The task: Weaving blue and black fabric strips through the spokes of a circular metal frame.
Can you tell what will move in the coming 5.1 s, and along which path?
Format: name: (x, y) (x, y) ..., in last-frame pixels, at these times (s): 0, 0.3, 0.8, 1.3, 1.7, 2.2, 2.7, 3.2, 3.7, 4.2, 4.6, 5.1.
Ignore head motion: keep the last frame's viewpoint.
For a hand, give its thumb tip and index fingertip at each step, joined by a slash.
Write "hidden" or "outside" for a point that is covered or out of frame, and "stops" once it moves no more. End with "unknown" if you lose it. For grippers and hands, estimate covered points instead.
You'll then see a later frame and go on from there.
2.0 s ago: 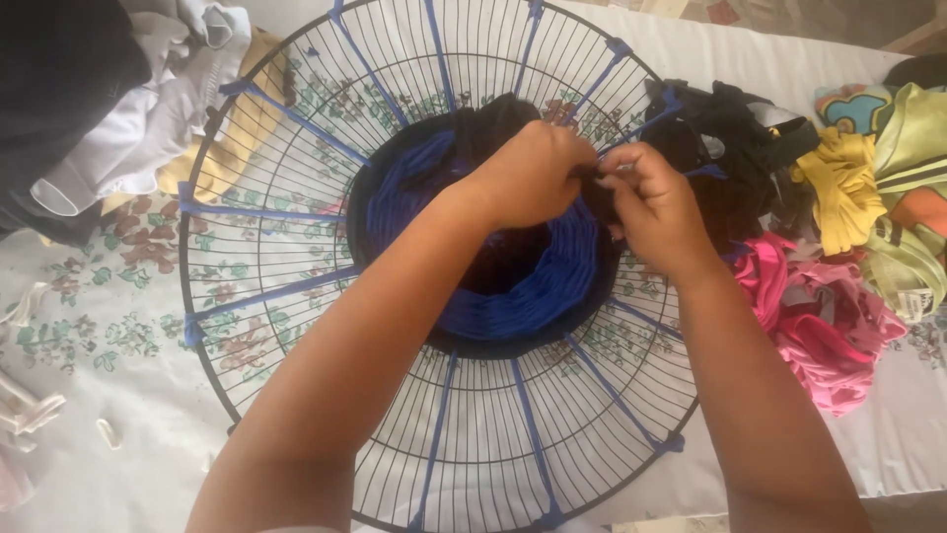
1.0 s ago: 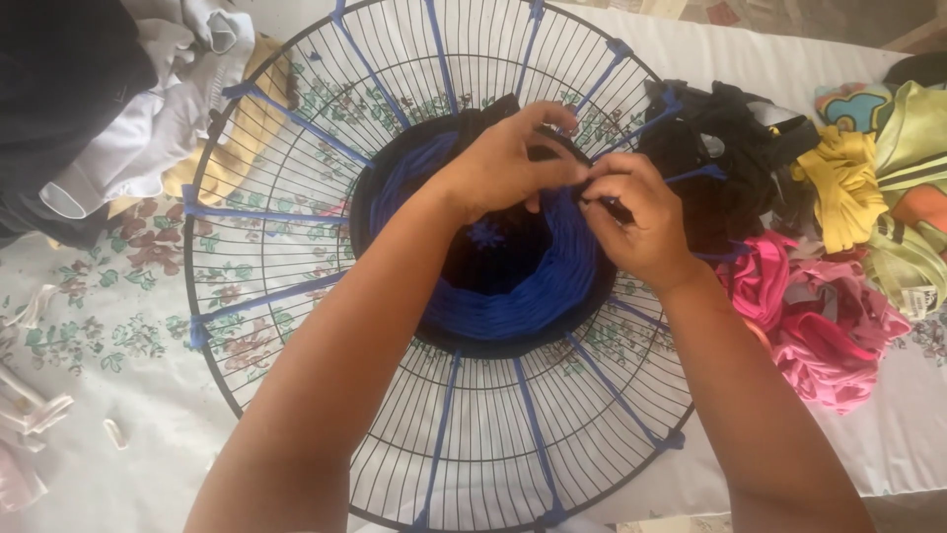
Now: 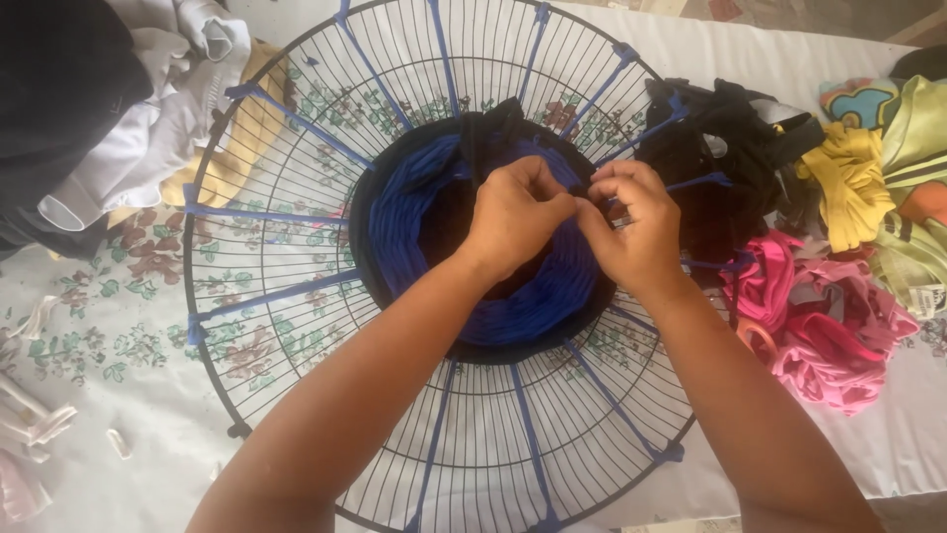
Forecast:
black fabric strip: (577, 192) (583, 191) (577, 199) (572, 213) (569, 213) (549, 202) (528, 197) (559, 174) (633, 169) (618, 168) (629, 170) (650, 173)
left hand: (572, 202)/(552, 204) (570, 197)/(564, 203) (555, 188)/(552, 195) (557, 203)/(550, 207) (555, 207)/(550, 209) (522, 179)/(515, 186) (459, 141)/(450, 147) (488, 227)/(510, 149) (623, 182)/(633, 165) (507, 194)/(520, 142) (614, 174)/(616, 163) (604, 179)/(617, 127)
right hand: (579, 204)/(591, 197) (589, 192)/(596, 184) (600, 206)/(598, 207) (590, 198)/(585, 204) (582, 217)/(584, 213) (583, 219)/(570, 208) (592, 236)/(593, 234) (615, 180)/(607, 160) (636, 185)/(619, 169) (651, 166)/(654, 166) (629, 180)/(621, 171) (664, 159)/(652, 161)

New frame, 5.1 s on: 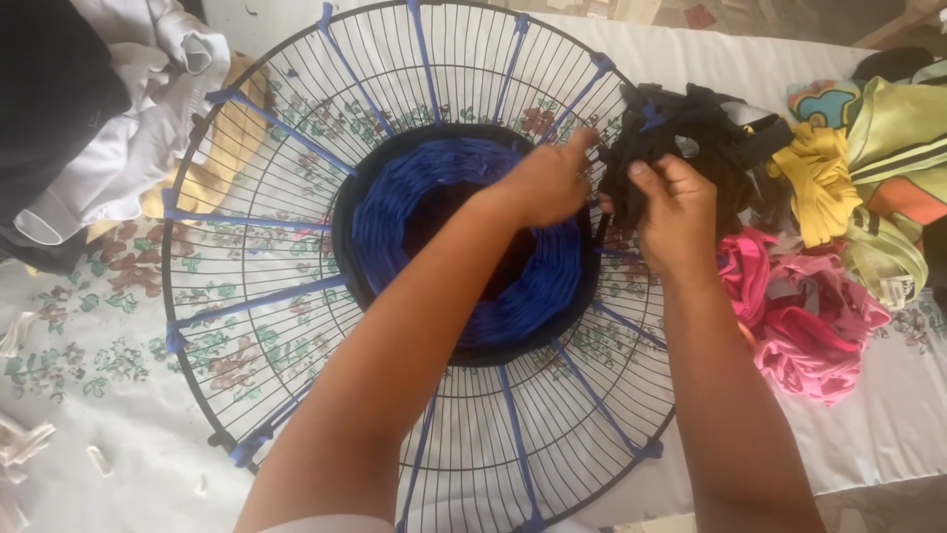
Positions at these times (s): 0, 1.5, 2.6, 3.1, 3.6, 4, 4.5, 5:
circular wire frame with blue and black weaving: (466, 241) (473, 249) (479, 256) (481, 267) (482, 255) (483, 251) (483, 253) (475, 251)
black fabric strip: (624, 178) (498, 46) (536, 111) (545, 92) (479, 133) (431, 97) (388, 120) (381, 121)
left hand: (581, 184)/(593, 133) (472, 32)/(464, 13) (510, 124)/(520, 118) (487, 104)/(495, 94) (433, 117)/(435, 114) (402, 66)/(428, 55) (363, 51)/(382, 80) (357, 38)/(419, 38)
right hand: (637, 164)/(626, 166) (593, 174)/(592, 176) (526, 120)/(549, 125) (551, 129)/(566, 83) (520, 134)/(517, 122) (500, 137)/(504, 126) (372, 129)/(367, 118) (389, 104)/(374, 104)

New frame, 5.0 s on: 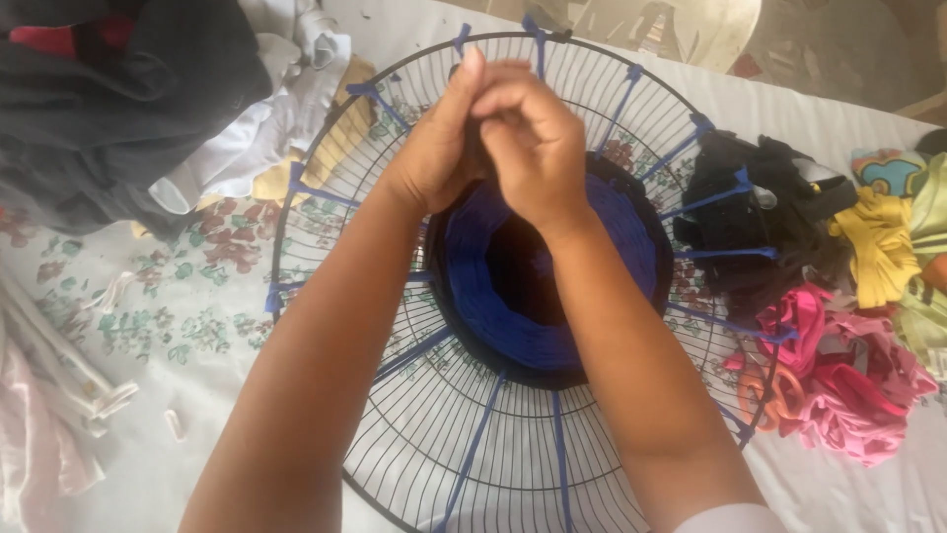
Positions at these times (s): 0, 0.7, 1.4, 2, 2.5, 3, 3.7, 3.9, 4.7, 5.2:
circular wire frame with blue and black weaving: (547, 265) (550, 266) (543, 272) (543, 272) (543, 272) (553, 269) (548, 264) (546, 265) (571, 260) (584, 247)
black fabric strip: (476, 136) (470, 118) (480, 98) (490, 123) (486, 145) (501, 132) (476, 140) (481, 158) (504, 171) (465, 182)
left hand: (473, 61)/(517, 65) outside/(453, 53) (423, 12)/(479, 84) (448, 59)/(441, 41) (452, 72)/(451, 66) (493, 143)/(511, 118) (454, 135)/(450, 113) (460, 174)/(460, 152) (496, 166)/(497, 148) (436, 210)/(444, 197)
right hand: (488, 122)/(476, 121) (479, 172)/(492, 159) (493, 129)/(491, 80) (513, 129)/(506, 109) (490, 138)/(482, 123) (505, 128)/(507, 110) (569, 150)/(571, 146) (548, 133)/(551, 134) (478, 191)/(475, 129) (462, 178)/(467, 158)

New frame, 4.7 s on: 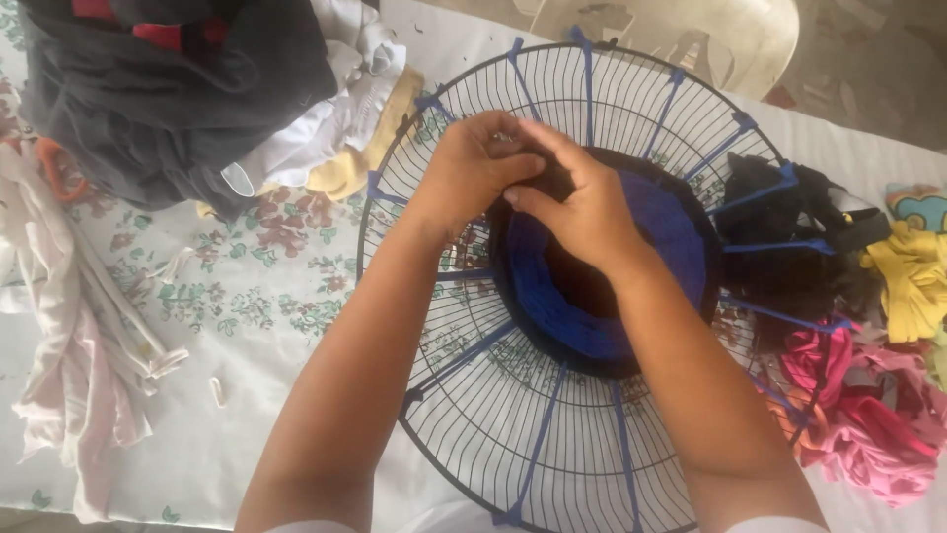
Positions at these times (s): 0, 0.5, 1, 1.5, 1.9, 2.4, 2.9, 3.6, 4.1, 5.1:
black fabric strip: (545, 175) (503, 185) (490, 206) (490, 220) (504, 224) (543, 259) (515, 298) (565, 245) (511, 268) (515, 288)
left hand: (537, 170)/(539, 153) (473, 211)/(482, 198) (480, 206)/(484, 171) (474, 193)/(482, 168) (472, 178)/(477, 161) (506, 190)/(501, 193) (505, 218)/(496, 219) (511, 241)/(519, 209) (492, 245)/(511, 232) (495, 249)/(514, 234)
right hand: (519, 192)/(521, 134) (502, 181)/(508, 162) (481, 239)/(484, 182) (465, 250)/(479, 234) (512, 251)/(497, 222) (580, 261)/(602, 190) (530, 356)/(523, 351) (613, 233)/(613, 204) (501, 335)/(500, 333) (542, 355)/(519, 344)

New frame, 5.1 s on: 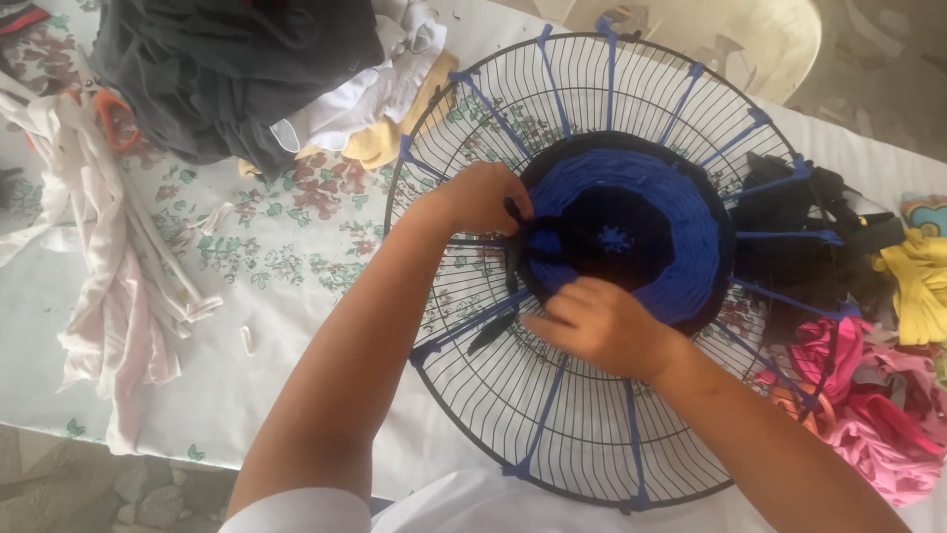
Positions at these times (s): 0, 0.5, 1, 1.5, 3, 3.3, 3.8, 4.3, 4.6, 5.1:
circular wire frame with blue and black weaving: (614, 238) (616, 239) (611, 237) (614, 236) (605, 233) (596, 228) stops
black fabric strip: (527, 266) (569, 297) (541, 306) (593, 329) (523, 272) (520, 267) (559, 301) (597, 284) (607, 286) (585, 276)
left hand: (508, 228)/(527, 215) (517, 227)/(525, 211) (516, 196)/(519, 170) (509, 193)/(515, 183) (500, 193)/(492, 201) (478, 221)/(469, 220) (487, 232)/(483, 237) (506, 225)/(479, 233) (504, 250)/(512, 235) (511, 302)/(510, 302)
right hand: (552, 331)/(530, 319) (643, 321)/(647, 320) (546, 318)/(558, 283) (614, 345)/(625, 347) (527, 302)/(532, 304) (533, 284)/(536, 290) (576, 308)/(587, 314) (608, 270)/(602, 256) (651, 310)/(641, 273) (656, 255)/(660, 242)

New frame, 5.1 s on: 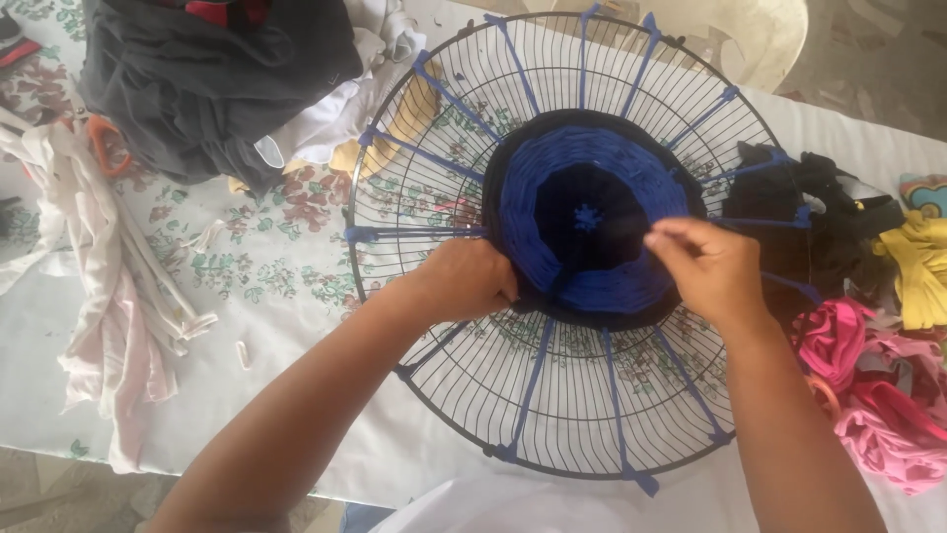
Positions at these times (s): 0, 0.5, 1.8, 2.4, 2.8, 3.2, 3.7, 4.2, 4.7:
circular wire frame with blue and black weaving: (586, 218) (588, 218) (586, 218) (579, 205) (571, 201) (577, 208) (578, 204) (575, 201) (569, 214)
black fabric strip: (577, 269) (508, 317) (663, 269) (690, 262) (654, 258) (596, 331) (606, 338) (677, 266) (666, 291)
left hand: (505, 299)/(504, 300) (493, 293)/(479, 298) (546, 322)/(551, 317) (567, 313)/(580, 312) (582, 337)/(578, 334) (564, 333)/(555, 334) (562, 332)/(552, 331) (562, 328)/(601, 302) (508, 307)/(571, 291)
right hand: (648, 244)/(651, 230) (541, 343)/(525, 331) (736, 233)/(737, 222) (762, 227)/(753, 234) (679, 243)/(656, 242) (594, 350)/(596, 335) (614, 340)/(619, 328) (711, 252)/(703, 234) (684, 289)/(672, 266)

